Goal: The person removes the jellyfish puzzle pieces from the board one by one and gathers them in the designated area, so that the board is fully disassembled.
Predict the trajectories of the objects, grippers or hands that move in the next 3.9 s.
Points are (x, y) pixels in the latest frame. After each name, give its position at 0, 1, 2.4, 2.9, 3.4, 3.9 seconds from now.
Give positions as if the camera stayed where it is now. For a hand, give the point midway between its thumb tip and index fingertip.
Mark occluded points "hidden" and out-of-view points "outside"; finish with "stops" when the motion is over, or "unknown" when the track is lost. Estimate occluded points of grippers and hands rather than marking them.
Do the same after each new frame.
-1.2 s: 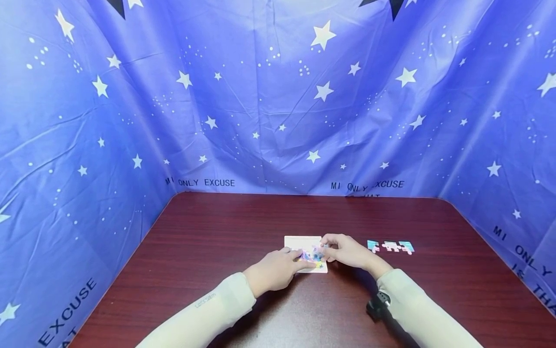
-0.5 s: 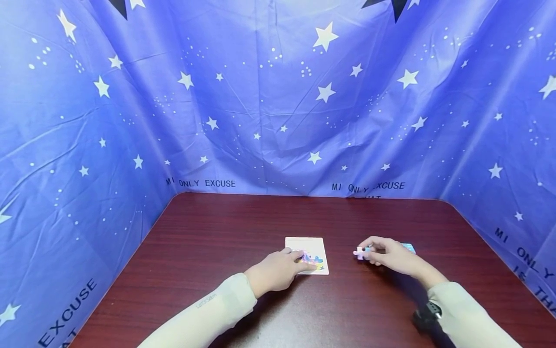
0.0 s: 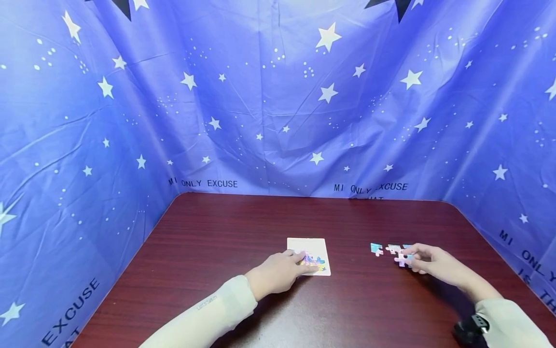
pink and blue edge puzzle piece: (404, 259) (415, 264) hidden (415, 265) stops
right hand: (409, 259) (425, 265) (365, 252) (325, 254) (318, 257) (318, 259)

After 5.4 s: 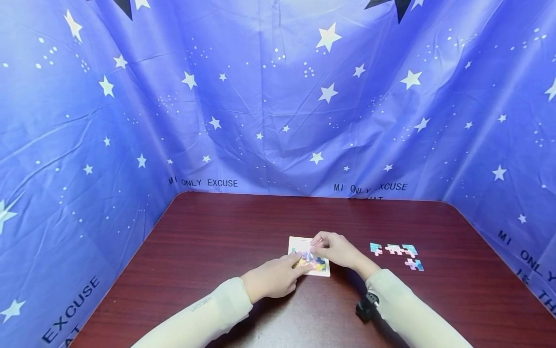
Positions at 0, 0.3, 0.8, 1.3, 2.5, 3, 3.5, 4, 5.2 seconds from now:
pink and purple center puzzle piece: (309, 255) (319, 254) (352, 254) (387, 258) (398, 264) stops
right hand: (317, 251) (326, 248) (359, 254) (394, 260) (405, 262) (384, 257) (351, 251) (320, 254) (307, 257)

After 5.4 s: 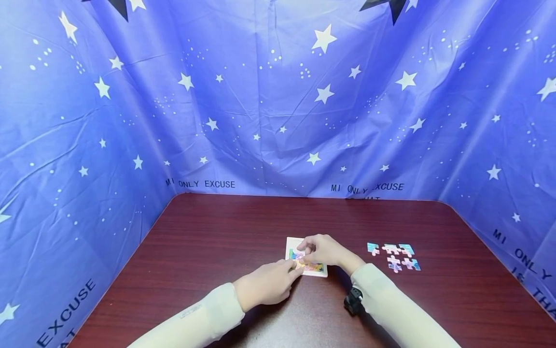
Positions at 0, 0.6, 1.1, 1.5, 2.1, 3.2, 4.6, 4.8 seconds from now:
green and pink edge puzzle piece: (295, 254) (295, 254) (295, 253) (295, 253) (296, 249) (342, 247) (376, 263) (375, 262)
right hand: (305, 258) (305, 255) (304, 255) (304, 253) (303, 248) (350, 248) (385, 265) (383, 264)

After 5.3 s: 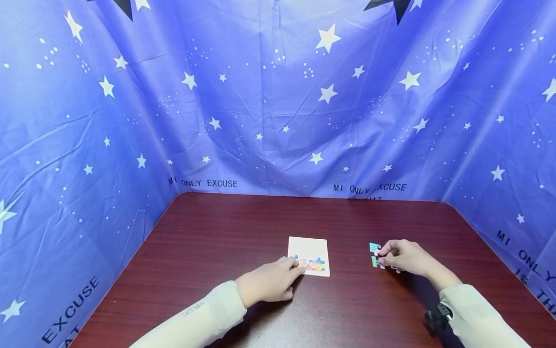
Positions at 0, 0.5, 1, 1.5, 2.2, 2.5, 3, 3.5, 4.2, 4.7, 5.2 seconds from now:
blue and yellow corner puzzle piece: (320, 264) (320, 264) (320, 264) (320, 264) (319, 263) (319, 263) (320, 262) (321, 261) (329, 261) (359, 266) (399, 273)
right hand: (385, 262) (383, 258) (362, 258) (334, 260) (324, 264) (324, 265) (324, 265) (325, 264) (334, 260) (363, 263) (404, 270)

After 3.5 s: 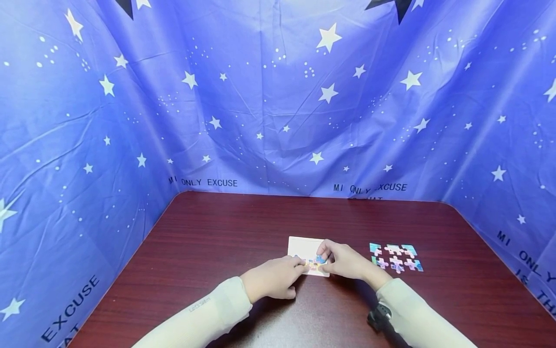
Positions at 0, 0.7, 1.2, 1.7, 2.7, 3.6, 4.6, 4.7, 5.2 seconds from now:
blue and yellow corner puzzle piece: (321, 261) (329, 261) (359, 266) (399, 274) (422, 282) (422, 281) hidden hidden (423, 282)
right hand: (325, 264) (334, 259) (363, 263) (404, 270) (426, 279) (426, 278) (382, 262) (375, 262) (341, 264)

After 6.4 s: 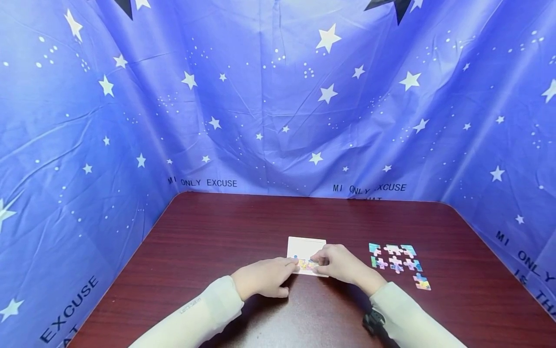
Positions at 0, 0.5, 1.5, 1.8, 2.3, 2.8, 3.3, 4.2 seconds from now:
orange and pink edge puzzle piece: (308, 265) (307, 265) (309, 263) (317, 262) (339, 266) (376, 270) (400, 279) (398, 281)
right hand: (316, 268) (316, 268) (317, 262) (325, 262) (346, 264) (384, 270) (409, 279) (408, 282)

